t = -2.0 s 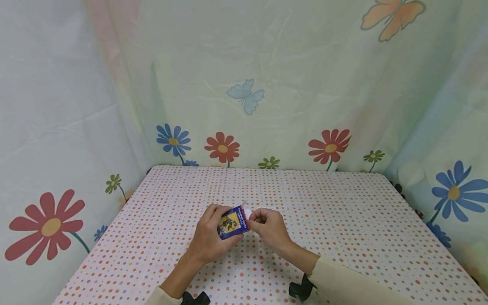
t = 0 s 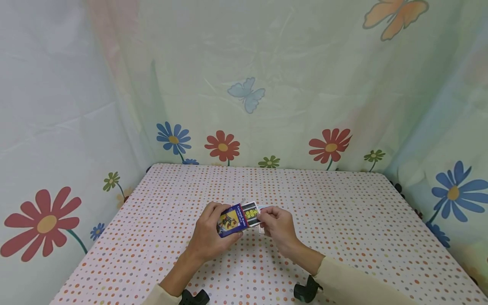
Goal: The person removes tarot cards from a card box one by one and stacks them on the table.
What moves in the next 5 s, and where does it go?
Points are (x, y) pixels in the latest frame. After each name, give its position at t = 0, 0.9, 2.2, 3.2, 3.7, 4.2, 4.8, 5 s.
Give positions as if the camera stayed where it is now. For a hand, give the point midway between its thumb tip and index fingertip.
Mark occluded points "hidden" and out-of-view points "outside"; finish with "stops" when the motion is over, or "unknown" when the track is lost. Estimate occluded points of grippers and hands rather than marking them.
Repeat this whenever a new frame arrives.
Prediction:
black tarot card with yellow window: (249, 214) (252, 214) (263, 209) (268, 215) (266, 218) stops
right hand: (270, 216) (275, 213) (287, 199) (284, 200) (281, 202) stops

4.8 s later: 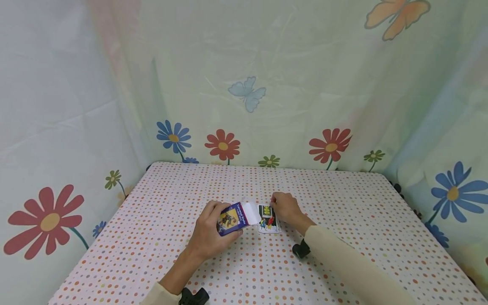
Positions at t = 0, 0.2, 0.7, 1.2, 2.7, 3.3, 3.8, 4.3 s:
right hand: (282, 205) (282, 204) (282, 213) (283, 214) (281, 208) (273, 199) (267, 204) (260, 207)

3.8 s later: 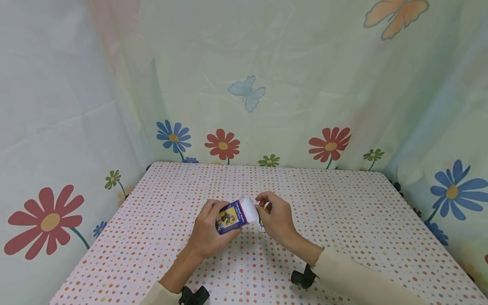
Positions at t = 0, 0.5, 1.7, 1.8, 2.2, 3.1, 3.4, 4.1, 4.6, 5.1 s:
gray tarot card with black-cloaked figure: hidden hidden hidden hidden hidden (248, 212) (249, 212) (253, 212) (256, 211) (263, 214)
right hand: (267, 203) (260, 206) (259, 219) (259, 219) (258, 219) (261, 222) (262, 221) (273, 215) (280, 212) (287, 208)

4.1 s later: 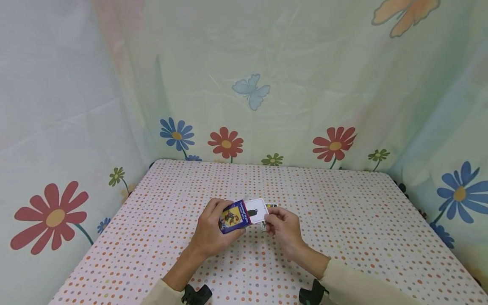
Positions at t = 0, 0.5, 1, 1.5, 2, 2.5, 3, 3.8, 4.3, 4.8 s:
gray tarot card with black-cloaked figure: (255, 211) (259, 210) (265, 213) (267, 212) (270, 214) (271, 215) stops
right hand: (276, 215) (283, 211) (289, 208) (290, 203) (290, 201) (286, 201) (285, 203) (285, 205) (285, 205) (287, 217)

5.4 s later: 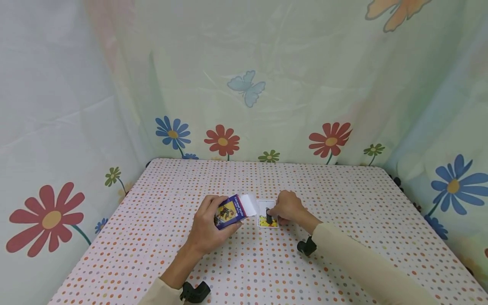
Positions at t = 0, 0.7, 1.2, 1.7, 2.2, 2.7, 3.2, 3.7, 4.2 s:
gray tarot card with black-cloaked figure: (268, 214) (265, 214) (264, 222) (263, 224) (264, 219) stops
right hand: (284, 213) (280, 206) (274, 210) (273, 211) (274, 204) (271, 185) (260, 193) (255, 206) (255, 211)

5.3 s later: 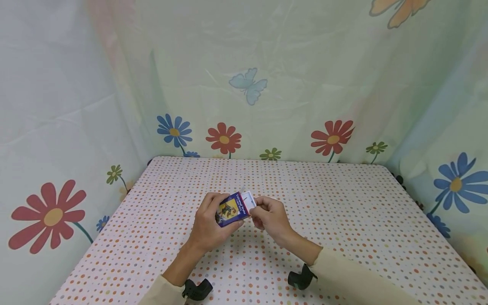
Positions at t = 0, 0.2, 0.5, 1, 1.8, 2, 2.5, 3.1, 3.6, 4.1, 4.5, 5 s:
tarot card with orange-robed figure: (249, 201) (249, 201) (251, 201) (252, 199) (252, 195) (256, 195) (261, 195) (266, 200) (267, 207) (267, 209) stops
right hand: (261, 210) (263, 208) (265, 205) (270, 198) (274, 190) (278, 187) (282, 186) (284, 187) (283, 192) (282, 194) stops

